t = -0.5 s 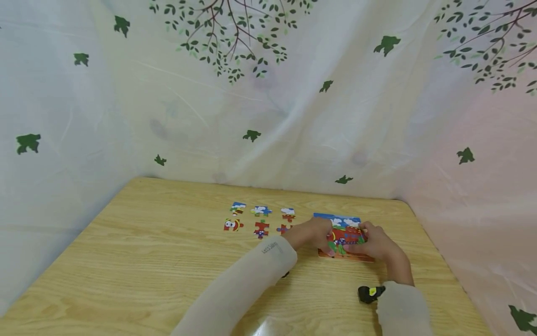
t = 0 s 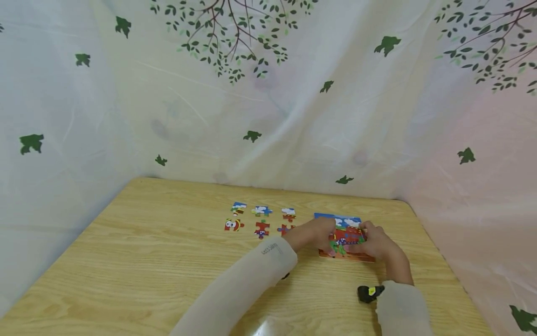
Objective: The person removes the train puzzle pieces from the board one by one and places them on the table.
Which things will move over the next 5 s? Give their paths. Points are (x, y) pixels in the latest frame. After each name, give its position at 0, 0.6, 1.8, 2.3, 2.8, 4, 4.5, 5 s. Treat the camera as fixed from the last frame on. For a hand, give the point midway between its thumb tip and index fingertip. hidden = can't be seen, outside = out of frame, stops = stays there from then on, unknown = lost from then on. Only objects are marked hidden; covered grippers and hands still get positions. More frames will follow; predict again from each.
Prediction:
corner puzzle piece with green cactus and red train front: (328, 249) (330, 246) (302, 245) (284, 243) (270, 244) (240, 244) (232, 243) (228, 242)
left hand: (336, 244) (332, 239) (302, 237) (284, 237) (271, 238) (243, 239) (234, 237) (231, 236)

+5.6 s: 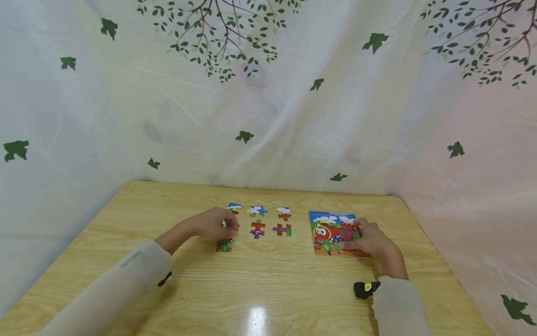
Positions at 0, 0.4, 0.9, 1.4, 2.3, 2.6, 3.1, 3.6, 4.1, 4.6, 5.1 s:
orange edge puzzle piece with small cactus: (339, 249) (339, 249) (339, 249) (339, 249) (341, 247) (341, 247) (338, 246) (333, 245) (317, 246) (297, 245) (278, 247)
left hand: (237, 233) (277, 232) (324, 237) (336, 246) (337, 245) (337, 243) (335, 239) (332, 238) (315, 238) (295, 237) (275, 240)

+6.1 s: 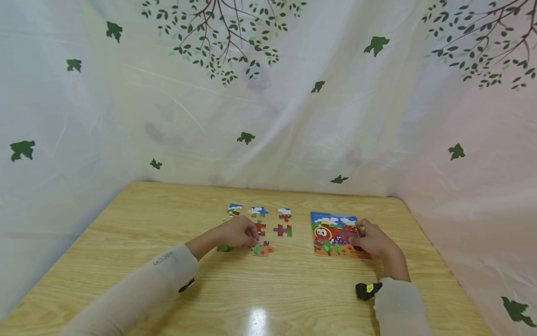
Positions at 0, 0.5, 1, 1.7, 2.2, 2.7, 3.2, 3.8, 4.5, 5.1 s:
orange corner puzzle piece with cactus and dark rock: (358, 250) (358, 250) (358, 250) (358, 250) (357, 248) (357, 248) (356, 248) (357, 245) (350, 243) (324, 245)
left hand: (258, 243) (253, 243) (265, 238) (328, 238) (347, 246) (349, 251) (350, 249) (351, 242) (348, 237) (323, 238)

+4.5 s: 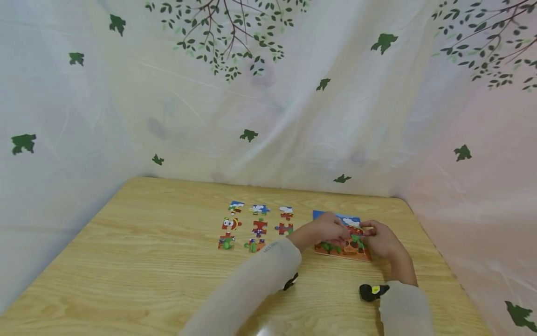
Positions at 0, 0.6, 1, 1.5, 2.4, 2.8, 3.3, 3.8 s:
orange corner puzzle piece with cactus and dark rock: (352, 243) (326, 244) (304, 249) (292, 251) (288, 254) stops
left hand: (350, 237) (325, 237) (305, 241) (291, 242) (287, 246) (285, 244) (280, 239) (260, 232)

